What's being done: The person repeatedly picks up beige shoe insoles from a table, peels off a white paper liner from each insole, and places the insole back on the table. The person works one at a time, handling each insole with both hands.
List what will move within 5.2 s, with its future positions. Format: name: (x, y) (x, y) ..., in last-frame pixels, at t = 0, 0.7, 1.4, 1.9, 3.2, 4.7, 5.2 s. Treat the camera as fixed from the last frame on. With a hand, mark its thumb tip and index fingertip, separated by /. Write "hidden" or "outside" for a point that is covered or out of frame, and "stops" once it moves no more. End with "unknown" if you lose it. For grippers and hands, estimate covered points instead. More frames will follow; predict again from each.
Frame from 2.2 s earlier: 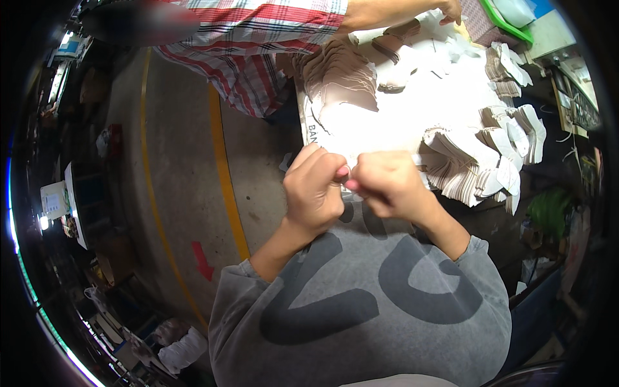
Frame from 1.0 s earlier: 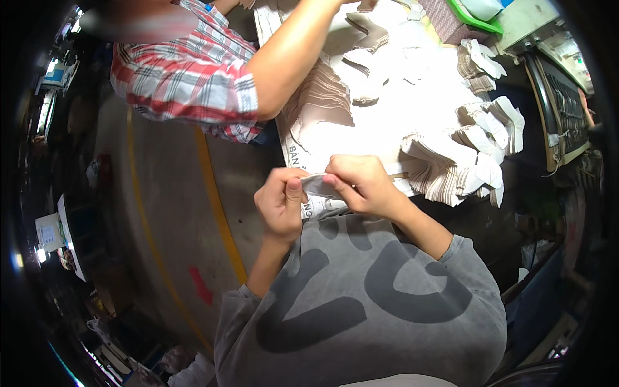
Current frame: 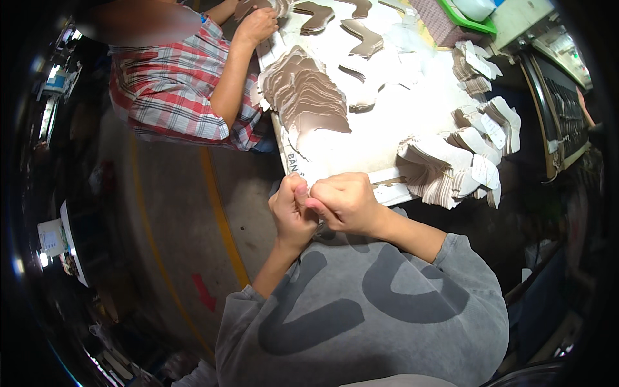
beige insole: (309, 195) (327, 183) (322, 163) (326, 133) (325, 141) (344, 88) (364, 79)
white paper liner: hidden hidden hidden (314, 128) (324, 140) (388, 60) hidden
left hand: (300, 181)/(300, 192) (313, 172)/(312, 185) (280, 162)/(287, 165) (303, 174)/(305, 163) (316, 180)/(309, 185) (295, 130)/(293, 134) (277, 155)/(276, 147)
right hand: (305, 195)/(325, 199) (315, 185)/(333, 193) (325, 155)/(344, 157) (310, 171)/(321, 166) (322, 185)/(334, 188) (414, 91)/(410, 100) (383, 88)/(386, 81)

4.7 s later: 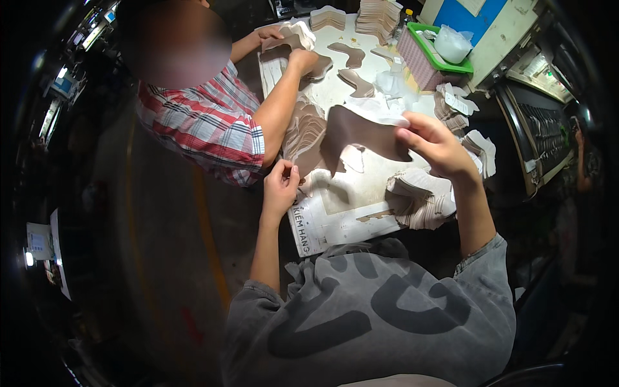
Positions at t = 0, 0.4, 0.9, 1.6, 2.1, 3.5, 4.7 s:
white paper liner: (379, 110) hidden hidden (382, 128) (389, 125) hidden hidden
beige insole: hidden hidden (386, 127) (362, 176) (367, 175) (334, 192) (312, 205)
white paper label: hidden hidden (389, 130) (351, 169) (364, 171) (361, 180) hidden
left hand: (297, 168)/(296, 171) (279, 191)/(277, 184) (308, 204)/(309, 192) (353, 175)/(357, 154) (364, 190)/(358, 171) (330, 205)/(327, 196) (307, 216)/(301, 203)
right hand: (399, 134)/(396, 141) (373, 132)/(375, 125) (402, 139)/(394, 124) (389, 150)/(386, 137) (377, 131)/(382, 117) (363, 168)/(361, 153) (321, 198)/(324, 183)

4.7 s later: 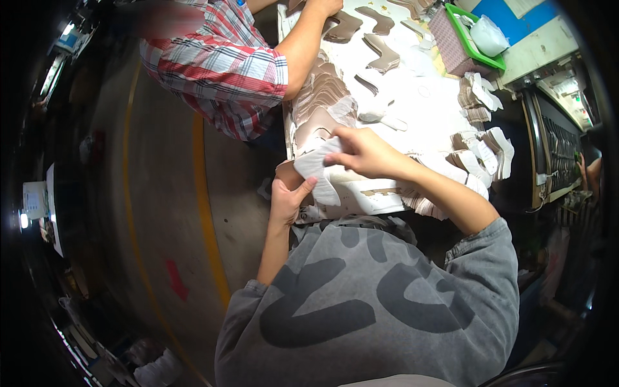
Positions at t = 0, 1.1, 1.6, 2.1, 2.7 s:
beige insole: (317, 166) (331, 181) (337, 191) (335, 199) (319, 187)
left hand: (309, 178)/(305, 163) (333, 176)/(323, 148) (341, 192)/(343, 181) (342, 187)/(334, 192) (304, 158)/(310, 164)
right hand: (329, 160)/(334, 145) (350, 195)/(350, 193) (342, 204)/(351, 206) (335, 192)/(347, 200) (326, 216)/(333, 204)

